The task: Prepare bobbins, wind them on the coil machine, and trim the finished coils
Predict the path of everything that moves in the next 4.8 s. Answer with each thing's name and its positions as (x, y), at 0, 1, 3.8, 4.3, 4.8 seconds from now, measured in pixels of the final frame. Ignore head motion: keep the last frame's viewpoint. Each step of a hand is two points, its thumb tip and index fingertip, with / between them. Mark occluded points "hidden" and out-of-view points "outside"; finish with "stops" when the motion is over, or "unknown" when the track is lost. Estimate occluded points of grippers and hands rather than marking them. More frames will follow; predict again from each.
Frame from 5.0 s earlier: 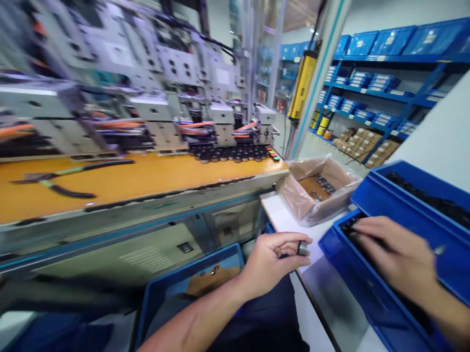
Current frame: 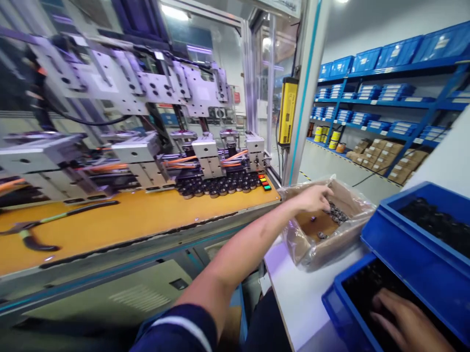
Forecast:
left hand: (334, 209)/(335, 200) outside outside outside outside
right hand: (375, 310)/(370, 308) outside (452, 308)/(450, 300) outside outside

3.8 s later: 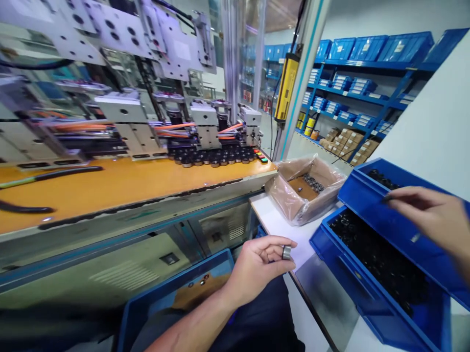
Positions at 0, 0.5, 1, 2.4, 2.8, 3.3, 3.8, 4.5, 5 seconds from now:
metal bobbin core with black caps: (287, 253) (311, 267) (305, 288) hidden hidden hidden hidden (195, 166) hidden
left hand: (297, 268)/(294, 247) (322, 290)/(315, 259) (316, 314)/(311, 278) unknown
right hand: (389, 200)/(388, 200) (325, 263)/(317, 260) (321, 296)/(313, 283) unknown

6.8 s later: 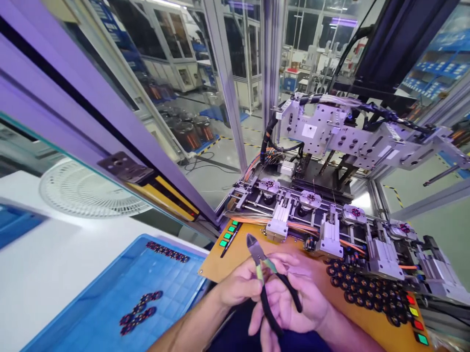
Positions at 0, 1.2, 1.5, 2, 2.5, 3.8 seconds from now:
cutting pliers with black-green handles: (267, 274) (277, 178) (276, 179) (282, 167) (329, 194) (383, 205)
left hand: (257, 289)/(283, 277) (252, 266)/(259, 260) (252, 266)/(259, 261) (253, 264)/(256, 262) (257, 264)/(257, 262) (260, 267)/(257, 264)
right hand: (289, 271)/(252, 306) (265, 176)/(270, 183) (265, 178)/(267, 182) (276, 168)/(274, 172) (319, 195)/(323, 189) (372, 205)/(380, 213)

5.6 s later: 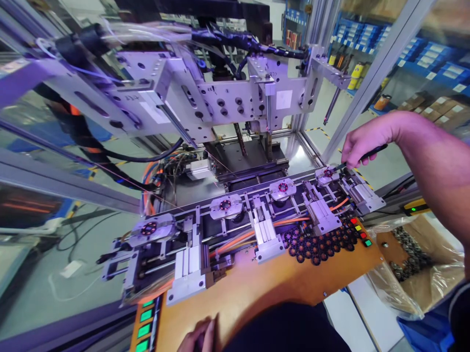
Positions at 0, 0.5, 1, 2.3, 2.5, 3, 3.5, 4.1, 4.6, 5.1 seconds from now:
cutting pliers with black-green handles: hidden (357, 159) (342, 209) (270, 277) stops
copper-wound coil: (225, 205) (225, 205) (225, 205) (224, 201) (227, 197) (223, 207) (193, 315) stops
copper-wound coil: (283, 188) (283, 188) (283, 188) (286, 185) (285, 182) (278, 183) (211, 302) (207, 302) stops
copper-wound coil: (328, 173) (328, 173) (328, 173) (328, 173) (328, 173) (328, 173) (328, 173) (331, 174) (327, 172) (232, 309)

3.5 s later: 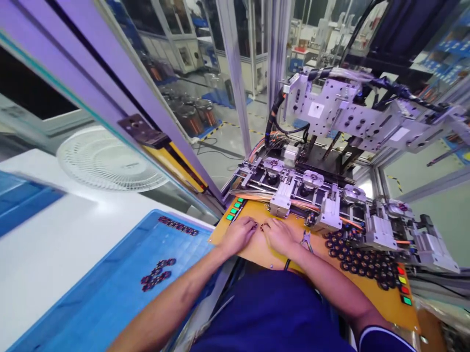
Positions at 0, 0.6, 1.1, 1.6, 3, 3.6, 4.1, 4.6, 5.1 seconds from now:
metal bobbin core with black caps: hidden hidden hidden hidden (286, 246) (275, 158) (273, 163) stops
copper-wound coil: (274, 165) (274, 165) (270, 162) hidden (241, 240) stops
copper-wound coil: (400, 208) (402, 209) (399, 205) (278, 239) (268, 230) stops
left hand: (254, 229)/(255, 231) (290, 206)/(294, 199) (271, 168)/(274, 163) unknown
right hand: (262, 236)/(261, 234) (405, 216)/(400, 209) (398, 208)/(399, 209) (276, 242)/(278, 244) (290, 256)/(285, 253) (275, 160)/(273, 162) (272, 163)/(270, 164) (278, 168)/(272, 169) (353, 234)/(352, 219)

